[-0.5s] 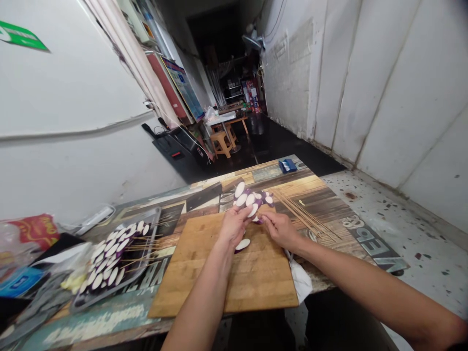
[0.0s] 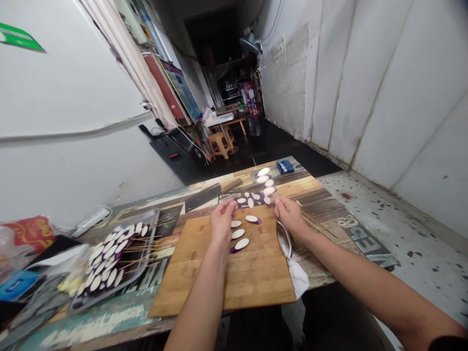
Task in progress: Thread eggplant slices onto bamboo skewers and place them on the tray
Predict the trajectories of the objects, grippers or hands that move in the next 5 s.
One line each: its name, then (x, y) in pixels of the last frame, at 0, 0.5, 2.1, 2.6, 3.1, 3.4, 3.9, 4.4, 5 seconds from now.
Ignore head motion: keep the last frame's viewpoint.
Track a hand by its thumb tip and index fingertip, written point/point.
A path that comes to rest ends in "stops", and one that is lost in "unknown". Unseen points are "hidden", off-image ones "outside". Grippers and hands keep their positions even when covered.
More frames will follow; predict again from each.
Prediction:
bamboo skewer loaded with eggplant slices: (268, 184) (248, 197) (246, 202) stops
left hand: (235, 202)/(233, 201) (254, 205)/(257, 203) (251, 199)/(252, 199) (252, 199)/(252, 200) (254, 202)/(254, 203) (250, 202)/(252, 200) (249, 202)/(251, 201) (240, 198)/(246, 197) (239, 199)/(239, 197)
right hand: (276, 200)/(271, 204) (264, 216)/(257, 217) (261, 220)/(260, 216) unknown

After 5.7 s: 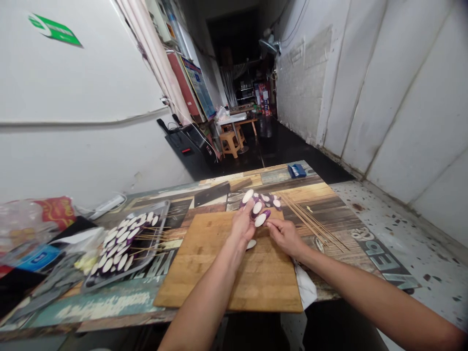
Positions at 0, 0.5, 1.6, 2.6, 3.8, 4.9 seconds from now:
bamboo skewer loaded with eggplant slices: (256, 208) (256, 208) (124, 240) hidden hidden hidden
thin bamboo skewer: hidden hidden hidden (309, 212) (271, 204) (252, 217)
oval purple eggplant slice: hidden hidden hidden (263, 219) (268, 221) (239, 205)
left hand: (252, 199)/(254, 199) (245, 198)/(246, 197) (213, 254)/(219, 253) (213, 254)/(216, 256) (267, 225)/(269, 222) (235, 204)/(236, 203)
right hand: (268, 224)/(264, 231) (267, 225)/(262, 229) (141, 239)/(149, 240) (304, 213)/(308, 213) (268, 204)/(262, 201) (262, 227)/(254, 223)

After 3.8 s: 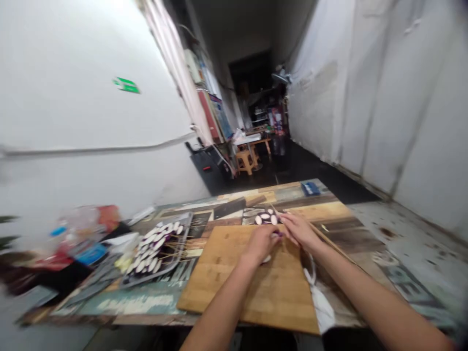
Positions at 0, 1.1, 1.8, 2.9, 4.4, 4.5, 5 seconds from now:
thin bamboo skewer: (279, 216) (261, 229) (262, 230) (268, 229) (265, 237) stops
oval purple eggplant slice: (276, 234) (249, 218) (248, 219) (262, 227) (260, 235) stops
oval purple eggplant slice: (252, 235) (252, 235) (252, 235) hidden (245, 216) stops
left hand: (275, 237)/(277, 234) (246, 216)/(247, 215) (247, 216)/(248, 215) (263, 223)/(264, 222) (244, 220)/(246, 217) stops
right hand: (276, 216)/(271, 214) (270, 238)/(264, 235) (270, 237)/(263, 235) (269, 233)/(265, 239) (269, 238)/(263, 242) stops

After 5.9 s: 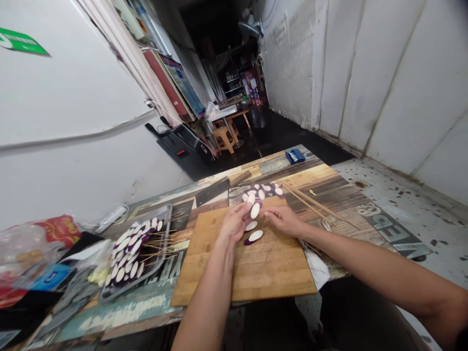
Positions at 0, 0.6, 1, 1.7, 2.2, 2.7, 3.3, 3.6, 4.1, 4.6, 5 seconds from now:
thin bamboo skewer: (260, 213) (251, 210) (248, 199) (246, 200) (253, 198) (253, 202) (250, 215) stops
oval purple eggplant slice: (255, 210) (240, 203) (254, 209) (251, 208) (254, 204) (254, 205) (249, 220) stops
oval purple eggplant slice: (251, 200) (233, 194) (237, 186) (248, 195) (252, 193) (250, 194) (243, 209) stops
oval purple eggplant slice: (251, 225) (251, 225) (251, 225) (251, 225) (250, 228) (239, 209) (220, 199) stops
left hand: (252, 204)/(254, 201) (237, 197)/(238, 196) (254, 198)/(257, 198) (249, 195)/(251, 194) (247, 226)/(246, 223) (243, 212)/(242, 209) (221, 201)/(223, 199) stops

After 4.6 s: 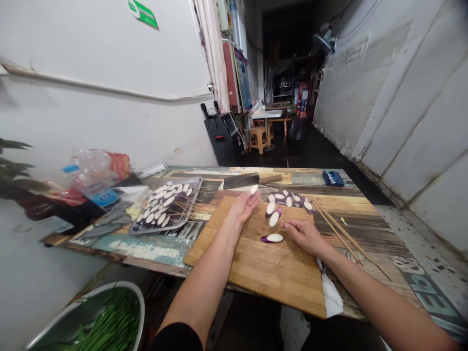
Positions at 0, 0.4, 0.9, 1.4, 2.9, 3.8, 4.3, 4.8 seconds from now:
thin bamboo skewer: (276, 216) (276, 215) (277, 215) (280, 215) (294, 210) (280, 218) (281, 218) (286, 207)
oval purple eggplant slice: (274, 218) (275, 218) (276, 219) (277, 214) (291, 210) (279, 220) (279, 219) (285, 210)
oval purple eggplant slice: (271, 208) (272, 208) (273, 207) (275, 203) (289, 198) (274, 209) (275, 208) (283, 199)
oval purple eggplant slice: (254, 189) (255, 190) (260, 191) (270, 196) (281, 192) (270, 203) (270, 203) (279, 192)
oval purple eggplant slice: (273, 238) (273, 238) (273, 238) (273, 238) (268, 196) (250, 192) (246, 197) (263, 216)
left hand: (251, 192)/(253, 190) (252, 193)/(254, 191) (256, 194)/(258, 192) (268, 198)/(270, 195) (262, 198)/(263, 196) (251, 195)/(249, 190) (255, 197)/(247, 196) (264, 204)/(262, 200)
right hand: (286, 225)/(280, 230) (286, 224)/(280, 230) (286, 224)/(281, 229) (287, 221)/(281, 226) (291, 222)/(286, 222) (290, 227)/(283, 230) (291, 227)/(284, 231) (296, 219)/(289, 222)

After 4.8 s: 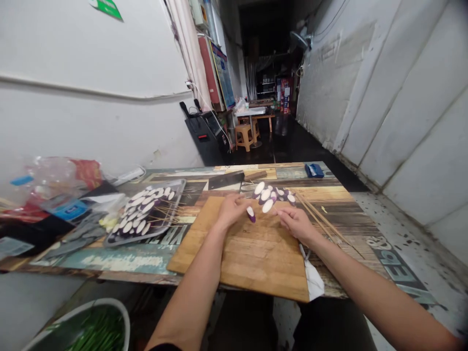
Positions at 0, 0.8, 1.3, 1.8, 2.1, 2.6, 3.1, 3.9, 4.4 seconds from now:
thin bamboo skewer: (268, 203) (271, 216) (263, 218) stops
oval purple eggplant slice: (268, 206) (269, 217) (260, 216) stops
oval purple eggplant slice: (265, 195) (261, 208) (255, 206) stops
oval purple eggplant slice: (260, 188) (246, 199) (255, 197) (237, 192) stops
left hand: (248, 202)/(246, 198) (246, 202)/(245, 202) (237, 193)/(237, 193) stops
right hand: (278, 213)/(272, 217) (282, 221)/(280, 227) (272, 223)/(268, 227) stops

